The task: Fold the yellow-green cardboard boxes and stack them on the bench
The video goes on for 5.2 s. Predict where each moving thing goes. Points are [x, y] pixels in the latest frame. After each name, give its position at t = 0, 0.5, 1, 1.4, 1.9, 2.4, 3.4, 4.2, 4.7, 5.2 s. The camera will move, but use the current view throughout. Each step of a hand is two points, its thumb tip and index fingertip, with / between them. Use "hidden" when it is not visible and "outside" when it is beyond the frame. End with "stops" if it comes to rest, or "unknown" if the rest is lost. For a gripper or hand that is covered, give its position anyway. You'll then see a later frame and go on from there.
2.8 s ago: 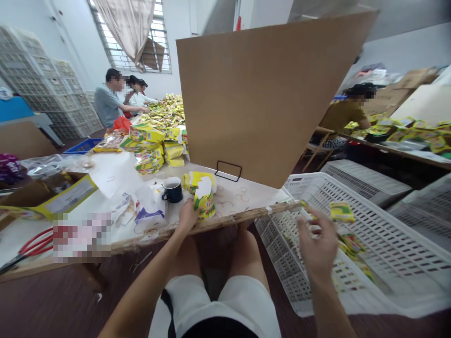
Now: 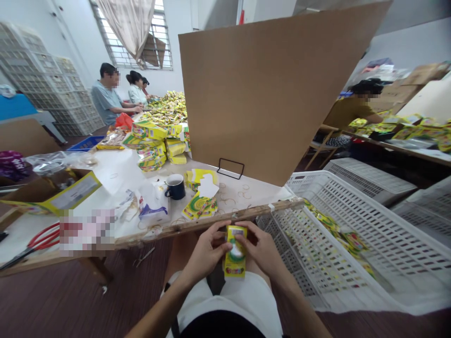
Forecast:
yellow-green cardboard box: [199, 202] [202, 198] [229, 248] [230, 244] [226, 239] [222, 236] [230, 251] [227, 250] [227, 247] [235, 248]
left hand: [232, 242]/[228, 220] [199, 211]/[201, 211] [226, 239]/[234, 246] [228, 240]/[236, 239] [223, 234]/[227, 227] [217, 229]/[221, 222] [227, 252]/[224, 233] [226, 246]/[226, 223] [226, 245]/[226, 224] [232, 240]/[229, 219]
right hand: [244, 231]/[241, 223] [253, 223]/[253, 212] [233, 236]/[238, 227] [239, 234]/[245, 219] [232, 237]/[229, 234] [226, 236]/[223, 237] [238, 235]/[235, 235] [235, 239]/[233, 225] [231, 241]/[232, 228] unknown

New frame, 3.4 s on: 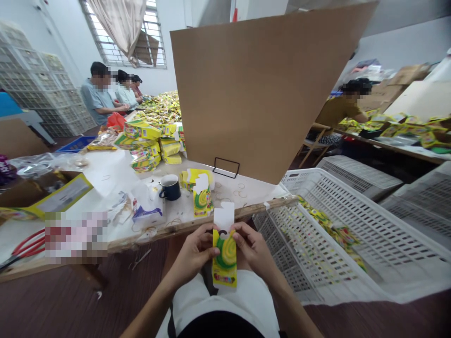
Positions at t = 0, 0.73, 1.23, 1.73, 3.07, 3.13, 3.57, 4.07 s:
yellow-green cardboard box: [202, 198] [202, 198] [202, 198] [202, 198] [225, 250] [224, 250] [223, 250] [218, 250]
left hand: [222, 252]/[219, 233] [221, 246]/[221, 223] [221, 245]/[222, 223] [227, 240]/[225, 219] [226, 244]/[236, 241] [227, 246]/[236, 240] [221, 238]/[228, 234] [219, 236]/[225, 245]
right hand: [233, 234]/[230, 235] [231, 238]/[228, 225] [226, 240]/[228, 227] unknown

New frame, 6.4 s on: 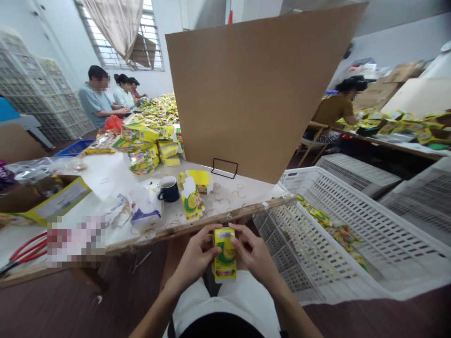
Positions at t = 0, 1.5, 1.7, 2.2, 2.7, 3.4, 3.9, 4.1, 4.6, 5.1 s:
yellow-green cardboard box: [191, 200] [222, 243] [219, 251] [223, 240] [228, 247] [228, 250] [227, 254] [230, 252] hidden hidden
left hand: [226, 249]/[225, 228] [223, 238]/[226, 239] [225, 239]/[232, 243] [224, 238]/[225, 237] [225, 252]/[219, 229] [227, 252]/[224, 227] [227, 252]/[224, 227] [231, 255]/[228, 230] [172, 190]/[159, 184] [170, 190]/[169, 191]

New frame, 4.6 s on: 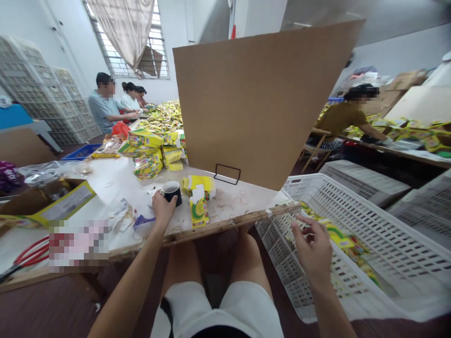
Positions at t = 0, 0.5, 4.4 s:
left hand: [175, 195]/[162, 188] [173, 195]/[172, 196] unknown
right hand: [297, 222]/[298, 216] [274, 228]/[271, 225] unknown

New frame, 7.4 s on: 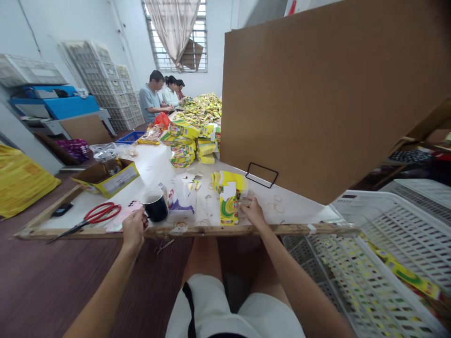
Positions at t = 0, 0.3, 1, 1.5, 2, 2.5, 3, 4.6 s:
yellow-green cardboard box: [228, 206] [232, 201] [239, 271] [241, 289] [245, 272] [255, 306] [251, 300] hidden
stack of flat yellow boxes: [229, 180] [229, 180] [229, 180] [229, 180] [229, 180] [229, 180] [229, 180] [229, 196]
left hand: [146, 207]/[142, 217] [145, 211]/[139, 214] [228, 267]/[230, 262] [226, 266]/[232, 277] [234, 269]/[232, 257] [242, 297]/[234, 261] [239, 289]/[243, 261] [226, 193]/[222, 190]
right hand: [240, 203]/[245, 199] [236, 200]/[236, 203] [239, 273]/[229, 250] [239, 279]/[240, 278] [241, 267]/[235, 264] [253, 270]/[250, 276] [245, 274]/[241, 261] [257, 206]/[255, 202]

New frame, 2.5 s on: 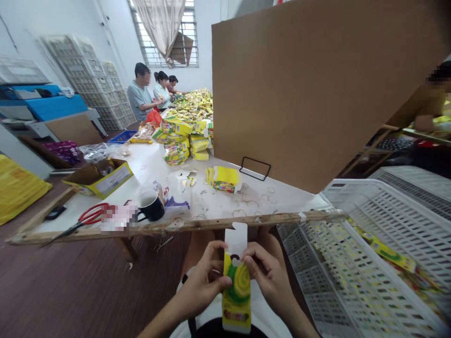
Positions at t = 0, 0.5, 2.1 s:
stack of flat yellow boxes: [224, 178] [224, 178] [223, 191]
left hand: [235, 282]/[228, 251] [233, 276]/[236, 250] [220, 188]/[216, 185]
right hand: [245, 257]/[243, 263] [239, 262]/[235, 250] [250, 198]/[248, 195]

